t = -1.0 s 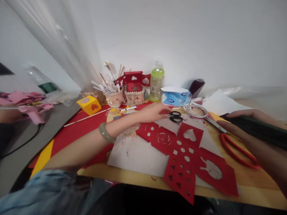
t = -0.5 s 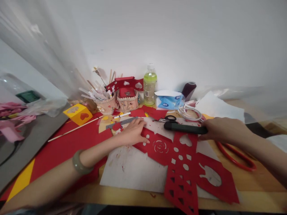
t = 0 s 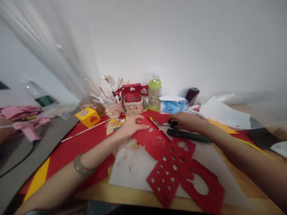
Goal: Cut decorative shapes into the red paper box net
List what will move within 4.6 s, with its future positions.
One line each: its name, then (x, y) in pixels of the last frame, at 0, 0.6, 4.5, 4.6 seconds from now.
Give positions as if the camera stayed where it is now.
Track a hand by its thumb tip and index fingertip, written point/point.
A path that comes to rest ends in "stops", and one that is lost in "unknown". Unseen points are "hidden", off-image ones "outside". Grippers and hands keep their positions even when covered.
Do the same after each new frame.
red paper box net with cut-out shapes: (173, 158) (162, 154) (173, 135) (173, 137)
small black-handled scissors: (171, 124) (195, 110) hidden (221, 122)
left hand: (151, 127)/(148, 123) (155, 108)/(153, 108) (151, 147)/(145, 152) (149, 152)/(144, 153)
right hand: (172, 126)/(170, 121) (184, 117)/(186, 106) unknown

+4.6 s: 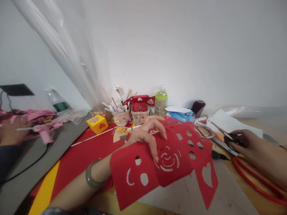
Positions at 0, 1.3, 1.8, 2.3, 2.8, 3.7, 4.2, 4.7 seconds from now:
red paper box net with cut-out shapes: (182, 149) (168, 126) (173, 134) (181, 153) (172, 176) (176, 170) (178, 170) (180, 167)
long dark green craft knife: (217, 155) (217, 155) (217, 155) (206, 144) (197, 135) (229, 142) (215, 138) (194, 131)
small black-handled scissors: (231, 137) (219, 142) hidden hidden hidden (218, 142) stops
left hand: (161, 161)/(153, 163) (159, 117)/(157, 119) (156, 116)/(155, 119) (159, 130)/(159, 132) (151, 153)/(156, 150) (166, 185)/(166, 165) (169, 186)/(168, 165) (173, 183)/(169, 163)
right hand: (225, 139)/(231, 138) (220, 143)/(222, 145) unknown

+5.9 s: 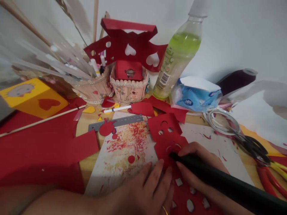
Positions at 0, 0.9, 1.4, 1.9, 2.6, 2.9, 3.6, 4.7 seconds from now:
red paper box net with cut-out shapes: (180, 173) (175, 170) (175, 171) (185, 176) (202, 198) (213, 195) (198, 179) (191, 173)
long dark green craft knife: (229, 185) (210, 179) (201, 179) (260, 154) outside outside outside (252, 185)
left hand: (175, 202)/(174, 182) (173, 198)/(172, 179) (169, 198)/(173, 181) (171, 200)/(171, 182) outside/(189, 208) outside outside/(181, 196) outside/(188, 198)
right hand: (179, 158)/(182, 160) (177, 157)/(181, 157) (173, 161)/(177, 161) (212, 132)/(217, 129) (240, 161)/(234, 155) (228, 149)/(229, 144) (206, 183)/(203, 173) (192, 173)/(195, 168)

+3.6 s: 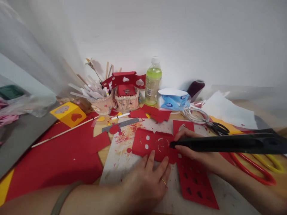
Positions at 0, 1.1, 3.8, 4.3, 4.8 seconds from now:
red paper box net with cut-out shapes: (179, 152) (174, 149) (167, 154) (169, 156) (173, 161)
long dark green craft knife: (229, 144) (197, 139) hidden (174, 160) (189, 159)
left hand: (167, 185)/(170, 167) (162, 175)/(173, 166) (159, 175)/(165, 163) (160, 181)/(165, 165) (160, 174)/(164, 164)

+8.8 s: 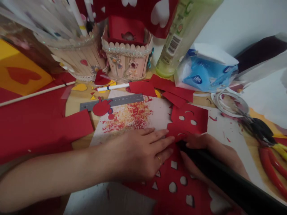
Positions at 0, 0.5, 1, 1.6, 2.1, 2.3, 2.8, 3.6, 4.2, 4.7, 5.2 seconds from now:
red paper box net with cut-out shapes: (180, 167) (181, 164) (181, 162) (182, 162) (183, 162) (186, 164) (190, 169) (189, 164) stops
long dark green craft knife: (226, 180) (223, 176) (226, 173) (228, 171) (233, 170) (252, 144) outside (247, 162) (250, 165) (246, 166) (247, 165)
left hand: (163, 155)/(171, 149) (164, 154)/(171, 149) (166, 153)/(172, 148) (163, 153)/(171, 149) (163, 154)/(170, 150) (159, 154)/(170, 151) (160, 156)/(170, 151) (167, 152)/(174, 145) (170, 156)/(177, 151) (172, 155)/(177, 148) (168, 154)/(174, 151)
right hand: (185, 150)/(192, 151) (186, 151)/(188, 156) (187, 153)/(192, 159) (190, 151)/(191, 161) (191, 155)/(197, 165) (202, 140)/(211, 134) (207, 146)/(213, 133) (189, 141)/(189, 141) (191, 143)/(190, 146) (191, 145)/(192, 146) (189, 144)/(190, 146)

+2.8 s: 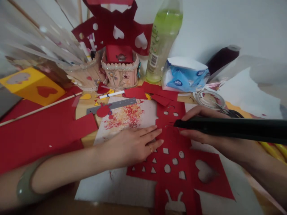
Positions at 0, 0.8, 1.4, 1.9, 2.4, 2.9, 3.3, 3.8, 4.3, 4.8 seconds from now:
red paper box net with cut-out shapes: (175, 152) (172, 147) (172, 148) (172, 147) (171, 147) (178, 149) (183, 151) (183, 151) (179, 143) (175, 142)
long dark green craft knife: (233, 128) (209, 139) (210, 140) (209, 141) (210, 141) (226, 120) (228, 125) (213, 158) (195, 150) (191, 150)
left hand: (151, 145)/(160, 141) (154, 139)/(162, 135) (157, 142)/(165, 140) (158, 140)/(165, 138) (155, 141)/(162, 140) (165, 155)/(169, 144) (172, 170)/(177, 160) (162, 136)/(159, 138) (161, 136)/(156, 141) (160, 137)/(155, 143)
right hand: (181, 130)/(184, 121) (173, 130)/(172, 130) (174, 131)/(172, 134) (174, 134)/(173, 133) (174, 133)/(173, 134) (168, 130)/(166, 128) (170, 132)/(170, 128) (173, 135)/(174, 136) (175, 138)/(180, 146) (174, 138)/(180, 148)

